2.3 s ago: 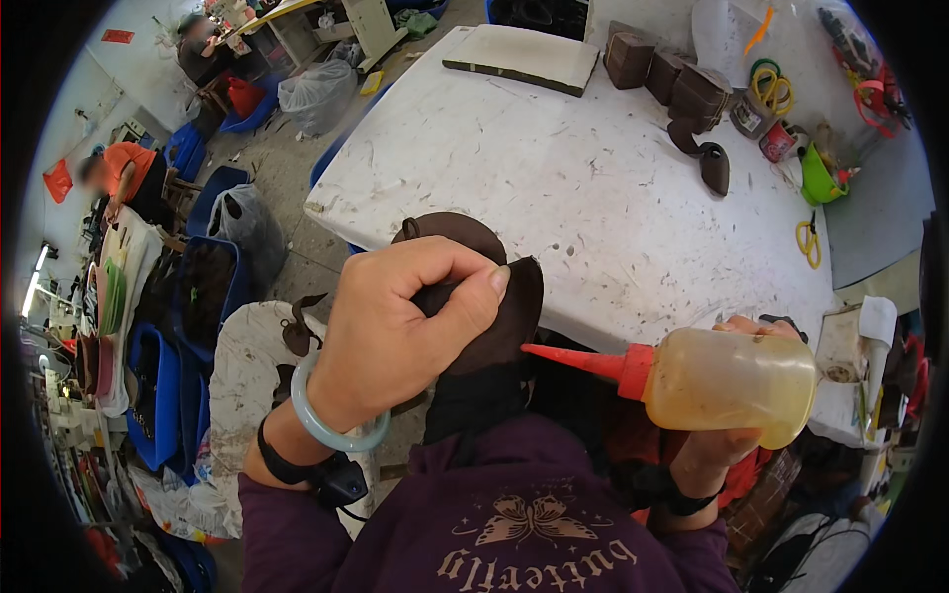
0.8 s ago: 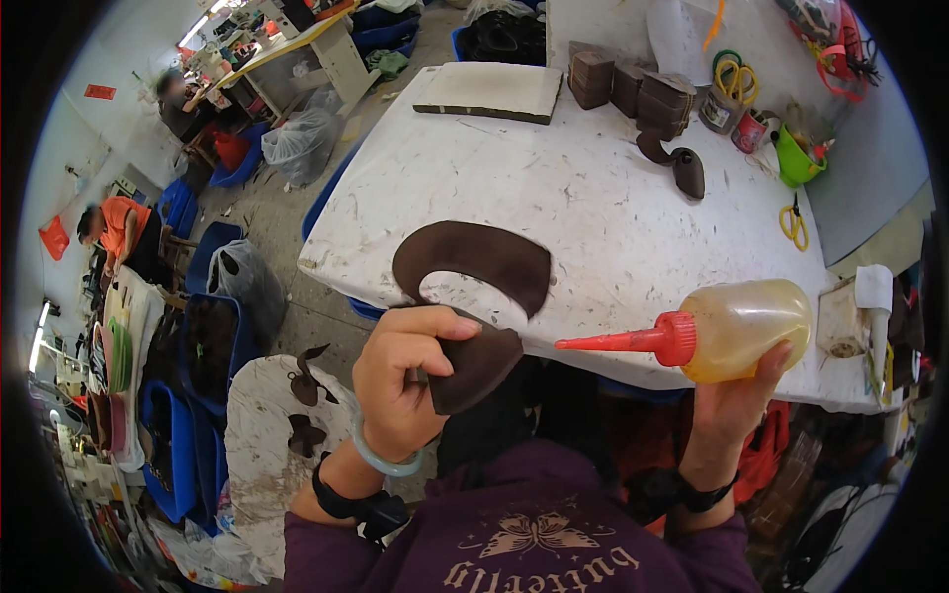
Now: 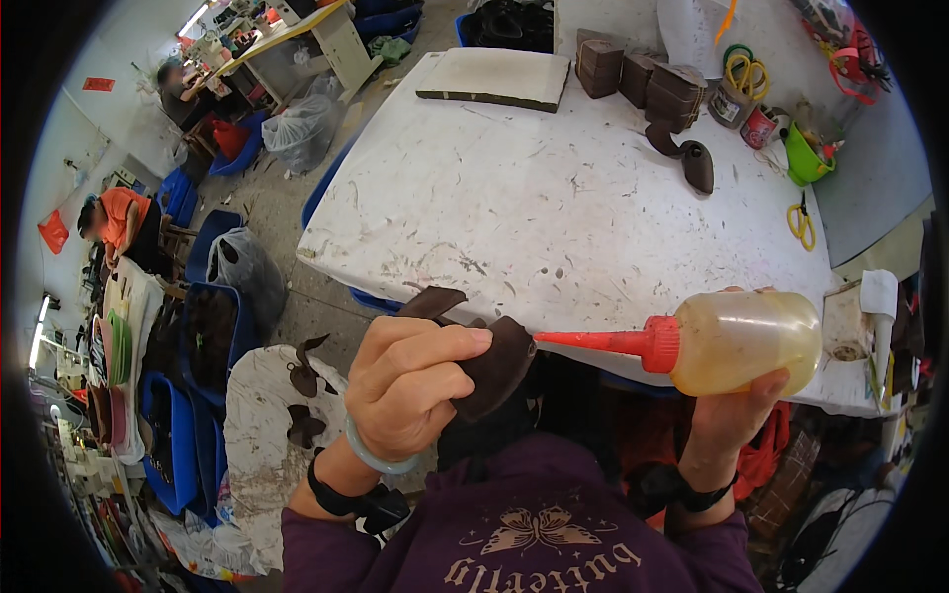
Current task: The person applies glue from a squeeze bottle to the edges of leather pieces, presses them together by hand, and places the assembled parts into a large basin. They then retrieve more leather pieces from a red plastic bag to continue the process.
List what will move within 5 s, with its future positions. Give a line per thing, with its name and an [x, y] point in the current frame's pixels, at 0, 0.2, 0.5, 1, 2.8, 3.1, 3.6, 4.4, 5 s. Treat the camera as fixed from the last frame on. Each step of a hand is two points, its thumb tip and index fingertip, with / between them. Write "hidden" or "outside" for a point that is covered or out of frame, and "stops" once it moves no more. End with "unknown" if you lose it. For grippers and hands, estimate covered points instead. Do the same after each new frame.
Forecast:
glue squeeze bottle with red nozzle: [734, 342] [736, 346] [733, 355] [725, 365] [710, 382] [720, 360] [717, 333] [648, 303] [703, 303]
curved brown leather shoe upper: [486, 359] [492, 363] [493, 367] [489, 371] [481, 362] [484, 364] [491, 373] [497, 337] [558, 338]
left hand: [456, 366]/[459, 376] [457, 371]/[466, 377] [456, 370]/[464, 376] [449, 368]/[461, 368] [457, 343]/[461, 340] [462, 345]/[464, 345] [465, 354]/[469, 360] [487, 269]/[465, 275] [553, 331]/[543, 284]
right hand: [779, 378]/[761, 291] [782, 384]/[767, 294] [780, 390]/[767, 298] [773, 404]/[764, 303] [752, 430]/[743, 315] [761, 404]/[749, 305] [753, 371]/[748, 299] [680, 302]/[607, 317] [719, 301]/[659, 306]

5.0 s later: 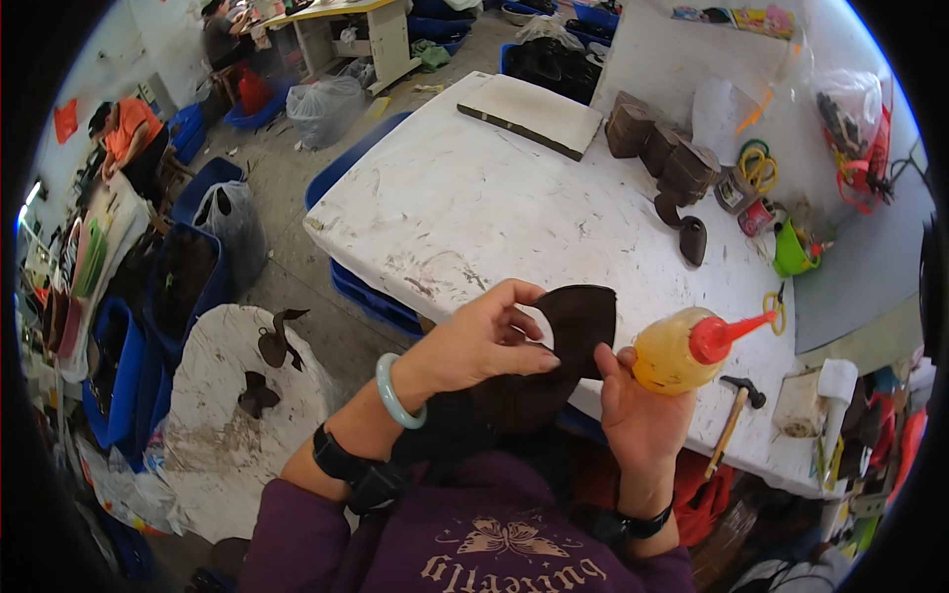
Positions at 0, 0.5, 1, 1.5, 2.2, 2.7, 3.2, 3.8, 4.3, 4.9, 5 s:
glue squeeze bottle with red nozzle: [681, 350] [700, 357] [659, 345] [687, 352] [729, 404] [721, 403] [711, 397] [708, 401] [704, 400] stops
curved brown leather shoe upper: [552, 356] [559, 367] [510, 314] [511, 333] [484, 363] [477, 359] [474, 358] [476, 360] [474, 351] [477, 339] [475, 337]
left hand: [552, 347]/[548, 306] [535, 304]/[558, 344] [507, 296]/[522, 302] [516, 321]/[517, 322] [530, 350]/[481, 361] [533, 349]/[469, 350] [535, 343]/[481, 356] [538, 346]/[484, 361] [533, 339]/[475, 350] [534, 321]/[475, 328] [534, 317]/[476, 322]
right hand: [693, 352]/[644, 345] [706, 359]/[668, 338] [674, 347]/[642, 335] [718, 355]/[670, 327] [761, 442]/[769, 367] [747, 448]/[758, 360] [731, 442]/[757, 357] [721, 448]/[758, 364] [720, 440]/[750, 366] [721, 437]/[743, 367] [722, 438]/[742, 368]

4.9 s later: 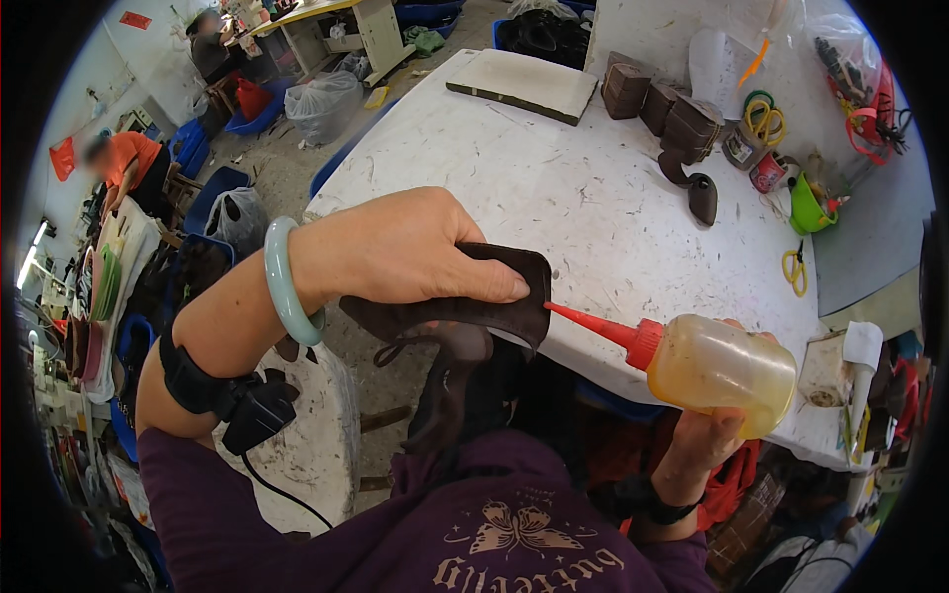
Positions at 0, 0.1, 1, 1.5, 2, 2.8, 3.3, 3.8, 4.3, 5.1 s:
glue squeeze bottle with red nozzle: [713, 372] [713, 373] [710, 377] [715, 369] [721, 367] [714, 350] [707, 320] [715, 282] [704, 310] [710, 355]
curved brown leather shoe upper: [457, 314] [456, 312] [461, 296] [468, 291] [471, 292] [482, 301] [476, 310] [470, 288] [467, 280] [486, 314]
left hand: [514, 290]/[457, 303] [515, 286]/[458, 297] [511, 268]/[473, 283] [522, 263]/[484, 280] [519, 261]/[474, 277] [526, 276]/[495, 286] [534, 285]/[483, 301] [498, 217]/[511, 256] [487, 269]/[497, 260] [465, 320]/[496, 290]
right hand: [734, 414]/[760, 332] [736, 415]/[759, 333] [732, 416]/[751, 335] [748, 404]/[750, 329] [746, 405]/[749, 326] [732, 388]/[747, 323] [734, 359]/[737, 297] [753, 308]/[731, 270] [750, 331]/[723, 290] [751, 393]/[738, 328]

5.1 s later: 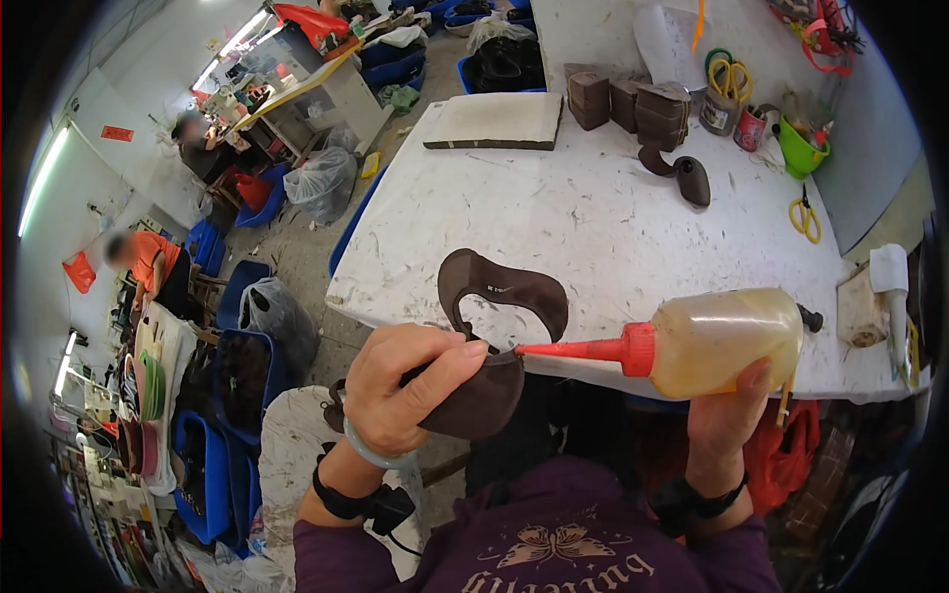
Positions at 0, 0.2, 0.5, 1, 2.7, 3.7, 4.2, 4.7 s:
glue squeeze bottle with red nozzle: [718, 345] [727, 350] [721, 356] [718, 354] [698, 361] [694, 362] [699, 329] [731, 331]
curved brown leather shoe upper: [479, 368] [481, 370] [480, 371] [481, 376] [476, 351] [474, 340] [481, 349] [486, 341]
left hand: [466, 375]/[479, 348] [466, 376]/[487, 354] [460, 374]/[484, 357] [461, 370]/[478, 349] [468, 349]/[460, 307] [462, 334]/[467, 293] stops
right hand: [766, 373]/[743, 309] [769, 374]/[754, 300] [772, 391]/[754, 297] [764, 373]/[745, 312] [742, 378]/[716, 319] [740, 391]/[721, 304] [733, 360]/[725, 307] [752, 372]/[765, 294]

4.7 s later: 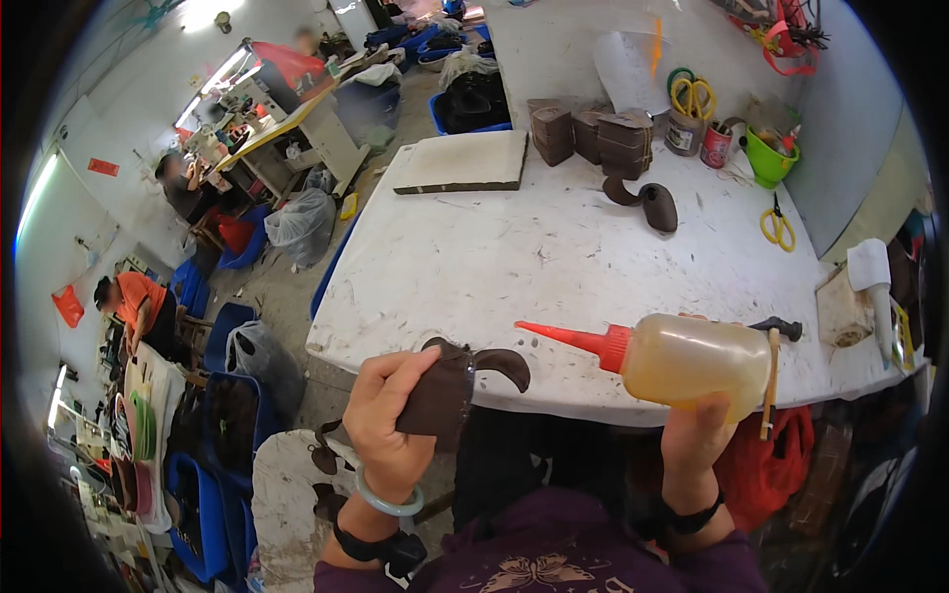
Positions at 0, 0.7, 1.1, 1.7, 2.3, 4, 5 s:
glue squeeze bottle with red nozzle: [690, 363] [667, 400] [646, 406] [668, 348] [604, 337] [634, 305] [634, 303]
curved brown leather shoe upper: [445, 391] [445, 392] [467, 395] [452, 398] [367, 378] [254, 536] [353, 565]
left hand: [429, 387]/[428, 352] [433, 391]/[432, 356] [442, 397]/[450, 362] [456, 343]/[454, 346] [414, 334]/[395, 352] [237, 520]/[249, 526] [348, 580]/[356, 571]
right hand: [711, 404]/[728, 320] [684, 463]/[710, 341] [605, 474]/[708, 362] [700, 388]/[687, 324] [643, 326]/[586, 338] [626, 310]/[596, 304] [627, 303]/[607, 309]

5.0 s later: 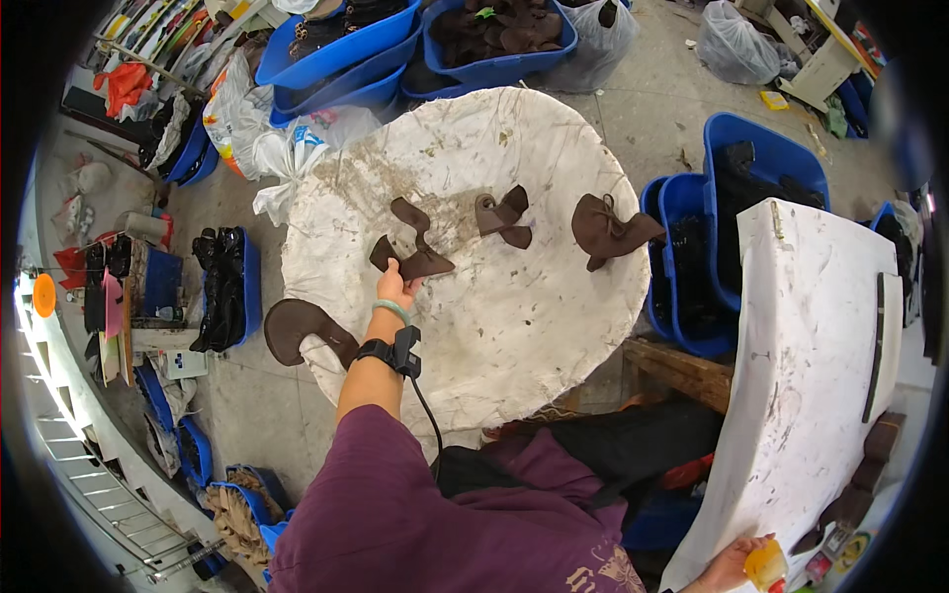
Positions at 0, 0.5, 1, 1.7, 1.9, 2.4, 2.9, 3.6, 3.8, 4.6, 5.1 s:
glue squeeze bottle with red nozzle: [767, 568] [765, 567] [769, 563] [767, 566] [767, 567] [765, 566] [754, 576] outside outside outside [736, 584]
curved brown leather shoe upper: [414, 251] [408, 260] [402, 263] [411, 258] [412, 259] [408, 264] [444, 286] stops
left hand: [391, 256]/[409, 260] [380, 274]/[387, 275] [387, 258]/[382, 255] [408, 255]/[403, 253] [404, 253]/[402, 258] [399, 261]/[397, 264] [501, 199]/[505, 194] [800, 545]/[806, 552] [805, 535]/[816, 546] [813, 538]/[835, 502] [787, 544]/[824, 508]
right hand: [767, 560]/[770, 546] [769, 561]/[771, 546] [770, 551]/[773, 532] [776, 549]/[779, 529] [773, 551]/[776, 531] [767, 548]/[772, 528] [753, 568]/[766, 542] outside/[720, 586] outside/[719, 586] outside/[726, 585] [738, 587]/[750, 563]

